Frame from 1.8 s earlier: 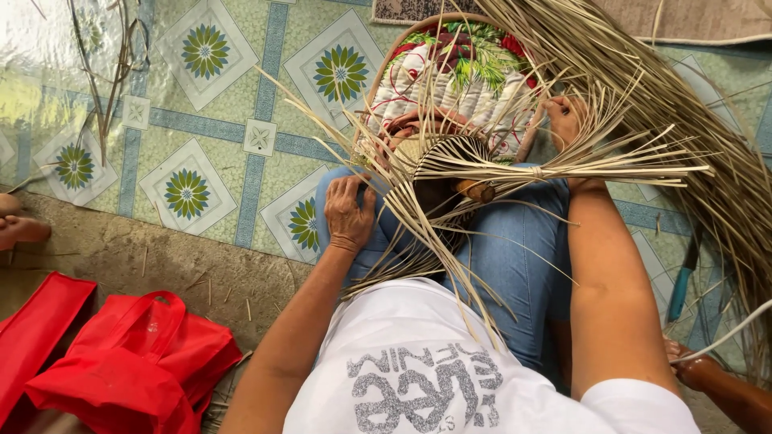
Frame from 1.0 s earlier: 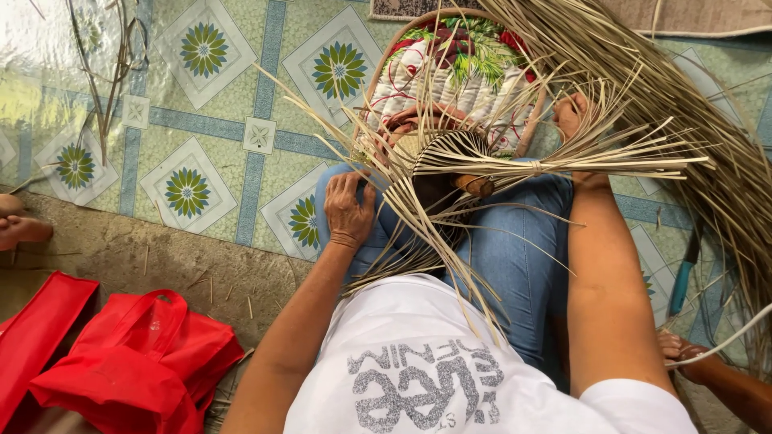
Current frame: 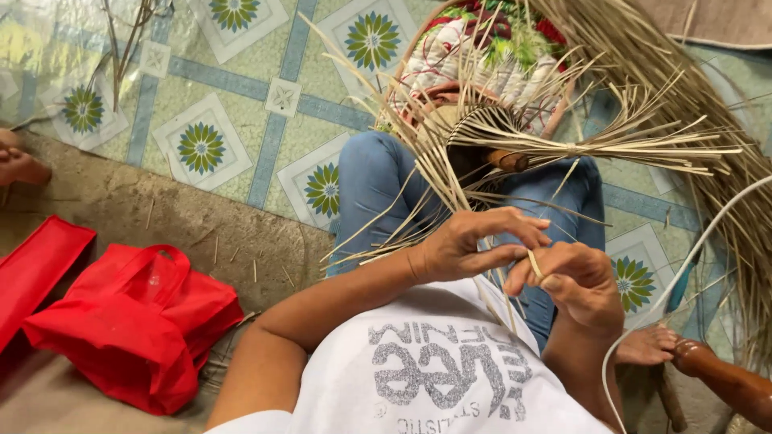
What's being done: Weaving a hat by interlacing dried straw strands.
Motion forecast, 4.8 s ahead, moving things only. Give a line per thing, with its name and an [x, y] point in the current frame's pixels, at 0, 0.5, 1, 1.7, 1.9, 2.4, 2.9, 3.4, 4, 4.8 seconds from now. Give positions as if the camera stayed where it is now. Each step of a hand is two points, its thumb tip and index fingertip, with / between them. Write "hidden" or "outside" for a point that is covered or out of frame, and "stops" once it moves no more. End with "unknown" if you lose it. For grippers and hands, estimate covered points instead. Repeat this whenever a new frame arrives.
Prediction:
partly woven straw hat: [473, 139] [473, 139] [473, 139] [448, 135] [451, 135] [440, 132] [445, 129] stops
single dried straw strand: [533, 263] [493, 167] [515, 105] [427, 144] [425, 149] [377, 172] [393, 160] [422, 147] stops
left hand: [520, 258]/[533, 248] [406, 184]/[416, 185] [338, 155]/[340, 155] [412, 145]/[405, 164] [413, 163]/[413, 168] [322, 212]/[319, 216] [344, 183]/[343, 179] [409, 158]/[416, 156] [406, 154]/[406, 154] [412, 152]/[414, 152]
right hand: [549, 282]/[539, 277] [659, 157]/[661, 139] [673, 64]/[668, 44] [442, 137]/[445, 133] [439, 141]/[444, 139] [433, 135]/[433, 130] [443, 131]/[441, 127] stops

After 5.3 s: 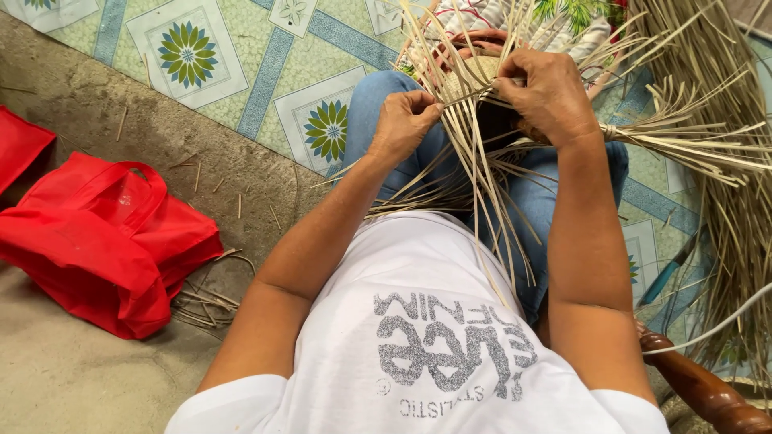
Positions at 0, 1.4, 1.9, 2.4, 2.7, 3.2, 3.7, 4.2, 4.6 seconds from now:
right hand: [503, 83]/[501, 83] [471, 117]/[490, 114] [473, 118]/[491, 112] [474, 117]/[491, 112] [474, 117]/[491, 112] [475, 112]/[492, 110] [469, 119]/[483, 108] [457, 111]/[447, 112] [454, 113]/[441, 112]

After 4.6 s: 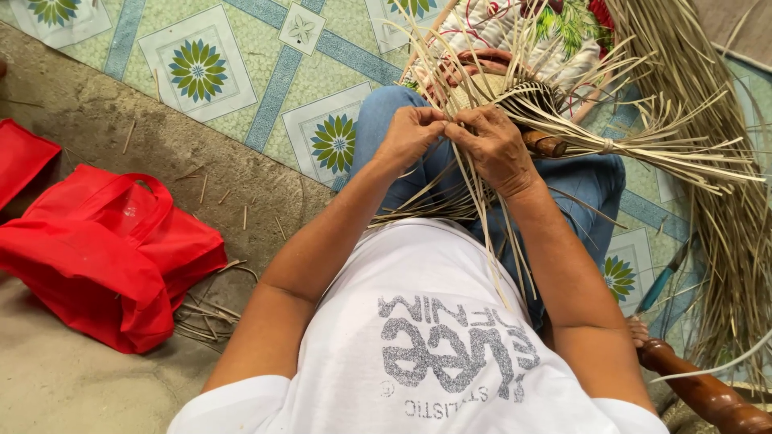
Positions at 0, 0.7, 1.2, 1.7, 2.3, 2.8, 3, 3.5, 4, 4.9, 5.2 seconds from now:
partly woven straw hat: [497, 106] [491, 107] [492, 108] [494, 107] [495, 109] [495, 107] [493, 108] [494, 107] [492, 115] [488, 128] [493, 128]
left hand: [448, 128]/[451, 125] [439, 124]/[440, 132] [436, 131]/[444, 125] [442, 126]/[448, 127] [446, 125]/[450, 115] [444, 125]/[444, 129] [441, 122]/[440, 128] [444, 124]/[445, 122] [452, 117]/[441, 139] stops
right hand: [453, 128]/[441, 127] [444, 128]/[441, 126] [445, 118]/[445, 120] [451, 133]/[441, 130] [441, 110]/[455, 107] [458, 136]/[448, 126] [450, 120]/[446, 122] [467, 114]/[473, 109] [465, 180]/[473, 177] [576, 290]/[570, 283] [563, 286]/[561, 293]

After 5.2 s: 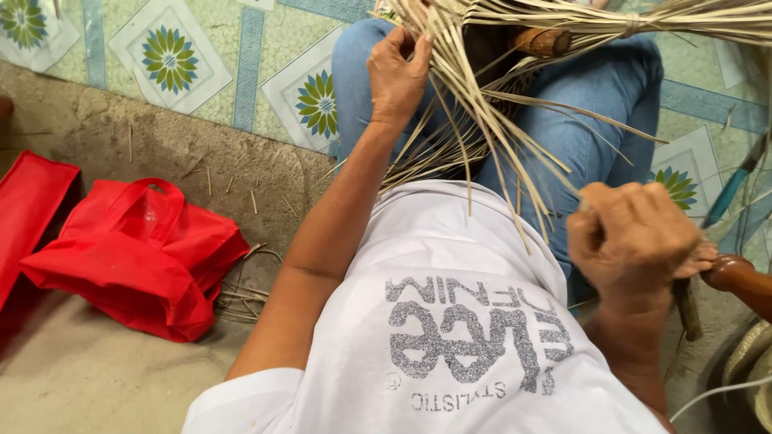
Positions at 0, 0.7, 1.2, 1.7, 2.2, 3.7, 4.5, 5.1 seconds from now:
partly woven straw hat: [482, 18] [489, 8] [491, 17] [491, 9] [500, 10] [498, 7] [487, 18] [481, 8]
left hand: [429, 38]/[426, 49] [430, 39]/[427, 52] [410, 43]/[437, 48] [433, 97]/[434, 81] [366, 42]/outside [472, 32]/[466, 25] [427, 86]/[435, 82] [393, 48]/[411, 36]
right hand: [593, 189]/[592, 198] [657, 241]/[646, 232] [532, 87]/[552, 57] [483, 88]/[491, 64] [486, 112]/[497, 59] [385, 88]/[382, 86] [326, 127]/[322, 132] [369, 87]/[366, 83]

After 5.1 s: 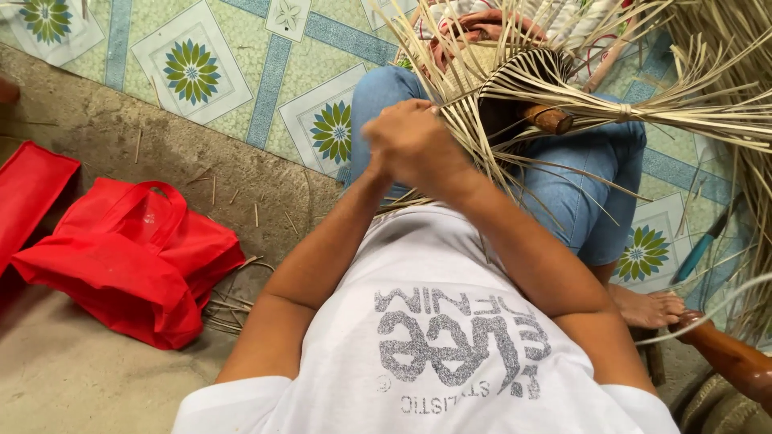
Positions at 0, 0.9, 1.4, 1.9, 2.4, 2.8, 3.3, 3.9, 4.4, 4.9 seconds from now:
left hand: [415, 103]/[431, 95] [434, 121]/[442, 115] [428, 119]/[442, 115] [438, 109]/[440, 101] [432, 113]/[440, 99] [440, 106]/[440, 98] [443, 113]/[447, 106] [443, 108]/[446, 93] [449, 104]/[449, 102] [448, 99]/[447, 104]
right hand: [390, 136]/[388, 132] [487, 105]/[486, 76] [482, 104]/[454, 93] [453, 112]/[450, 97] [433, 98]/[441, 94] [439, 97]/[439, 87] [453, 117]/[443, 110] [440, 101]/[444, 92] [451, 101]/[452, 96] [451, 127]/[449, 127]

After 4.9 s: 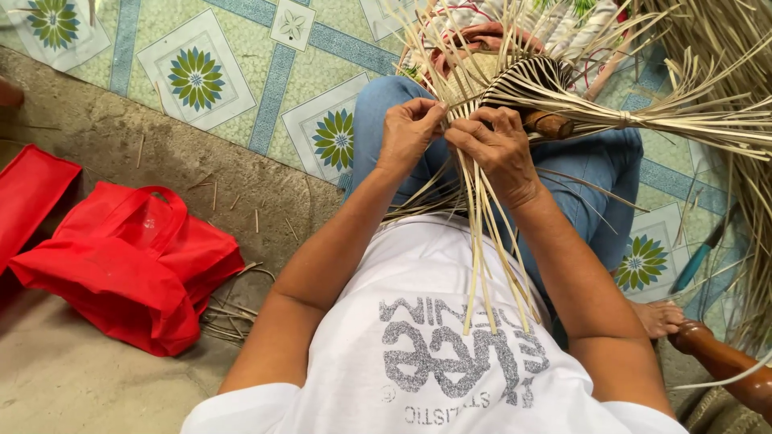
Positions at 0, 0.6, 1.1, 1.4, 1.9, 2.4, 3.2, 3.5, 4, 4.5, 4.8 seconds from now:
left hand: [445, 106]/[444, 111] [446, 107]/[445, 114] [450, 109]/[451, 107] [447, 112]/[447, 107] [448, 108]/[449, 107] [445, 105]/[447, 97] [445, 112]/[446, 91] [447, 103]/[447, 109] [454, 108]/[456, 110] [460, 100]/[455, 111] [457, 104]/[462, 86]
right hand: [448, 134]/[446, 133] [451, 101]/[446, 76] [439, 98]/[441, 88] [447, 95]/[444, 80] [432, 96]/[430, 88] [446, 97]/[447, 87] [439, 70]/[437, 60] [455, 114]/[454, 107] [443, 79]/[442, 64] [469, 101]/[464, 94] [459, 73]/[454, 62]

